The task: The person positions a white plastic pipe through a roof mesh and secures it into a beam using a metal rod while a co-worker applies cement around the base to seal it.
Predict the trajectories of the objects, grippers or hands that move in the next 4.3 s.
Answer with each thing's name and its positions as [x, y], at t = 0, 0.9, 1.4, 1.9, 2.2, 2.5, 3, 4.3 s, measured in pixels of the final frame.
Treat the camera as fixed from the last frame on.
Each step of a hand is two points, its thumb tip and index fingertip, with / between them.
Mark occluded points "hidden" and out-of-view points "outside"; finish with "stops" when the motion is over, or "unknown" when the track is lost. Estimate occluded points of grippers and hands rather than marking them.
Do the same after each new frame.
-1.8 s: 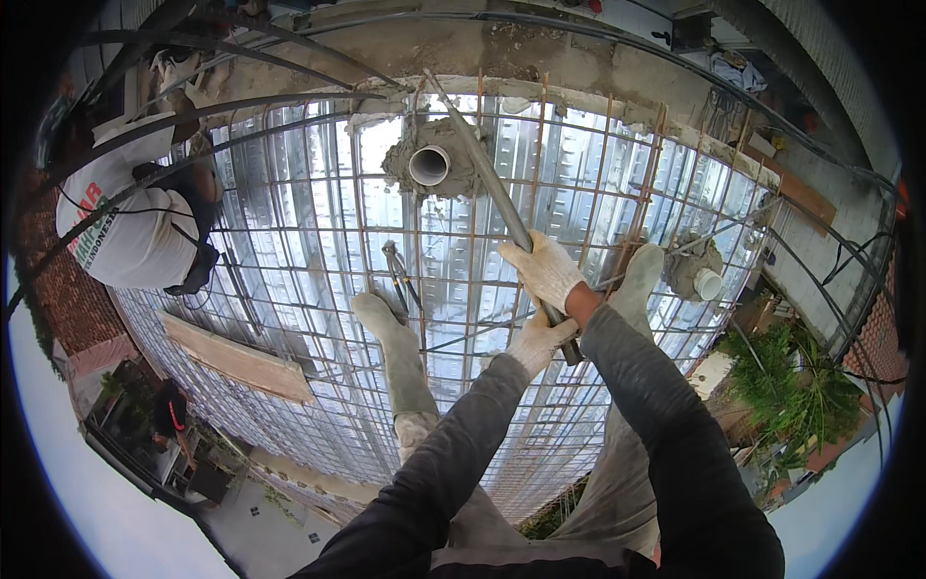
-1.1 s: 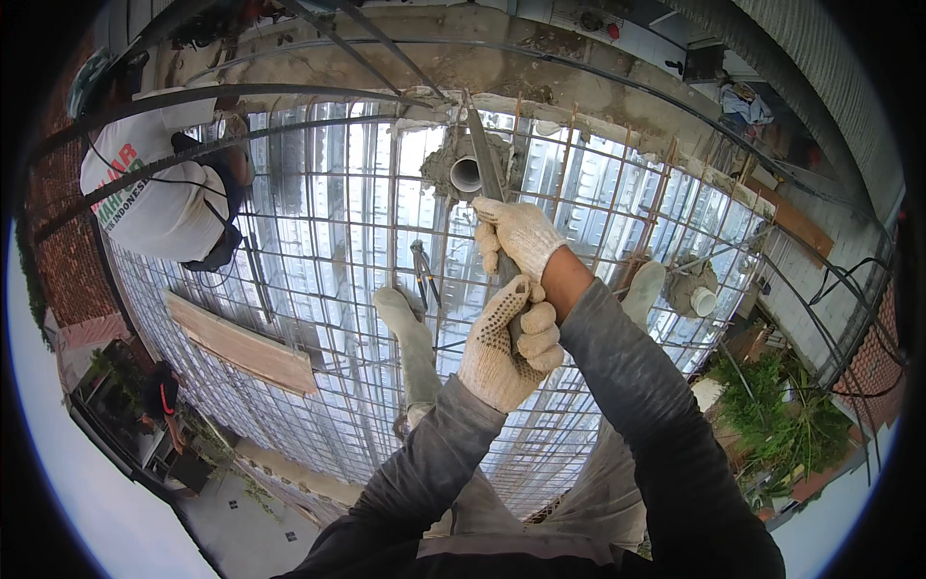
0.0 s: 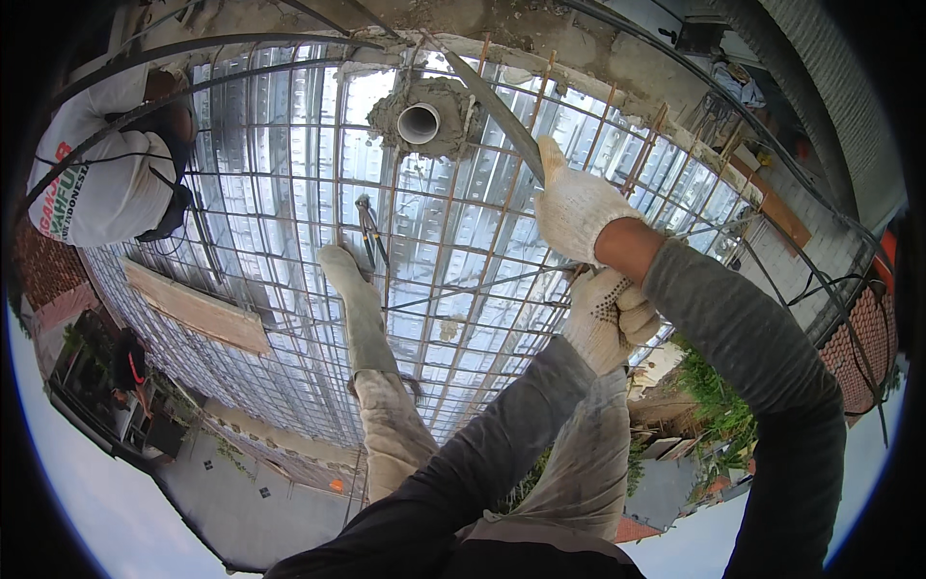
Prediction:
long grey metal pipe tool: [521, 139] [581, 115] [516, 160] [421, 182] [370, 166] [312, 153] [323, 134] [582, 113]
left hand: [602, 262]/[621, 272] [657, 193]/[679, 186] [580, 247]/[591, 239] [430, 318]/[425, 321] [346, 283]/[347, 285] [277, 244]/[279, 238] [294, 209]/[290, 208] [599, 117]/[594, 116]
right hand: [536, 202]/[538, 152] [615, 157]/[624, 137] [531, 209]/[546, 207] [398, 229]/[422, 237] [332, 210]/[357, 221] [276, 174]/[297, 185] [291, 146]/[304, 152] [628, 174]/[637, 168]

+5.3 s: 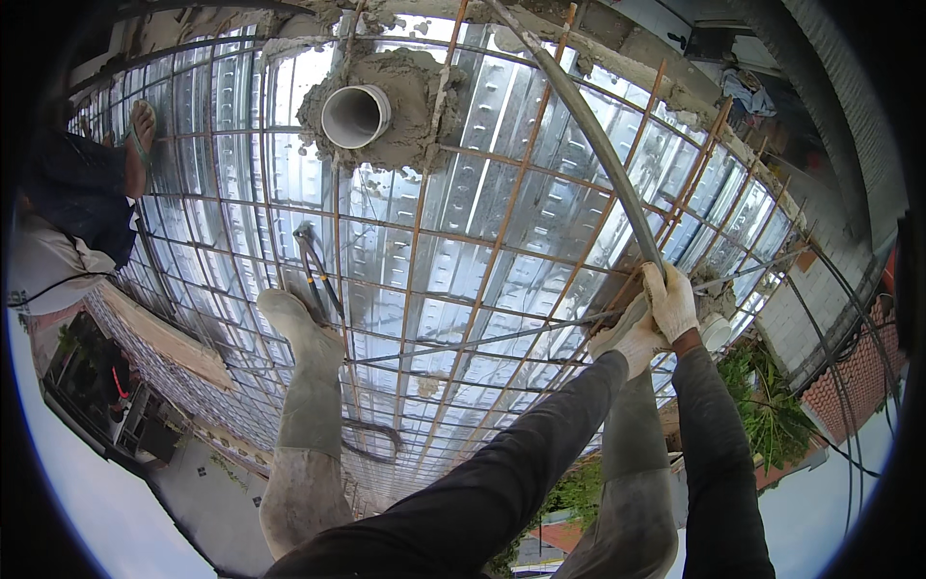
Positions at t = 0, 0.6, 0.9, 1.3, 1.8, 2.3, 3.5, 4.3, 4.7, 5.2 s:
long grey metal pipe tool: [608, 159] [535, 195] [482, 207] [472, 204] [570, 177] [657, 162] [661, 182] [689, 210] [695, 183] [668, 172]
left hand: [665, 345]/[667, 311] [522, 366]/[532, 356] [430, 360]/[441, 349] [407, 362]/[420, 347] [572, 262]/[565, 246] [701, 211]/[694, 205] [684, 298]/[677, 282] [586, 488]/[578, 472] [572, 473]/[564, 458] [669, 291]/[657, 279]
right hand: [646, 268]/[651, 274] [510, 306]/[517, 315] [425, 292]/[433, 303] [397, 288]/[407, 301] [597, 318]/[610, 325] [707, 287]/[712, 290] [698, 280]/[709, 285] [700, 280]/[715, 274] [705, 279]/[724, 270] [697, 262]/[704, 266]

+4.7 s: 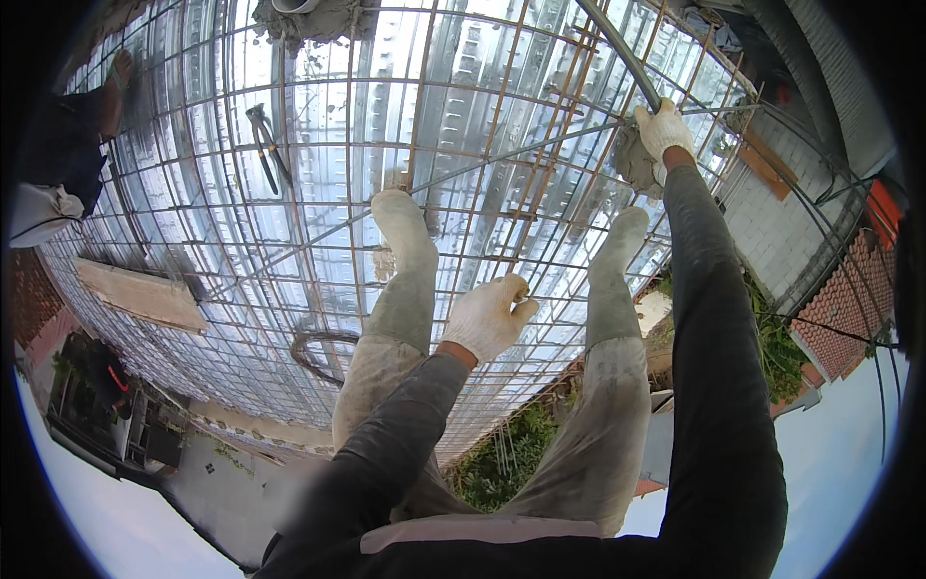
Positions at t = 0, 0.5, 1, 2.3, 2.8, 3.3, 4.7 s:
long grey metal pipe tool: [600, 22] [571, 15] [550, 40] [558, 47] [641, 53] [668, 51] [656, 49]
left hand: [528, 303]/[517, 291] [595, 111]/[583, 107] [568, 69]/[590, 94] [581, 69]/[580, 75] [669, 74]/[661, 74] [675, 50]/[669, 52] [676, 62]/[683, 70]
right hand: [636, 105]/[657, 102] [623, 92]/[636, 103] [589, 123]/[600, 127] [582, 157]/[595, 171] [675, 146]/[683, 150] [696, 112]/[705, 113] [694, 130]/[708, 127]

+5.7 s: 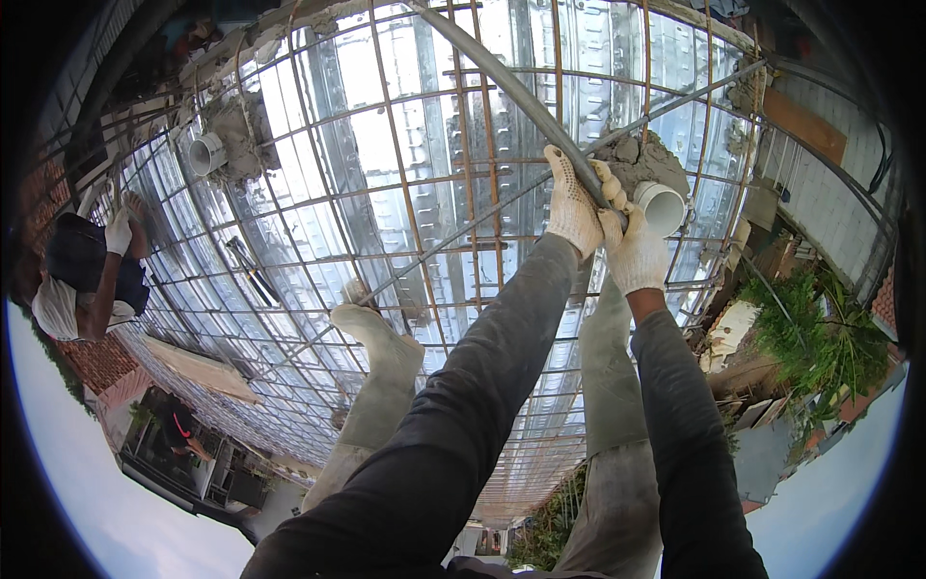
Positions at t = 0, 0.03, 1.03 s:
long grey metal pipe tool: [528, 104] [521, 105] [554, 102]
left hand: [534, 146]/[597, 175] [527, 151]/[588, 180] [434, 433]/[430, 419]
right hand: [602, 214]/[625, 214] [592, 219]/[614, 219] [630, 241]/[654, 238]

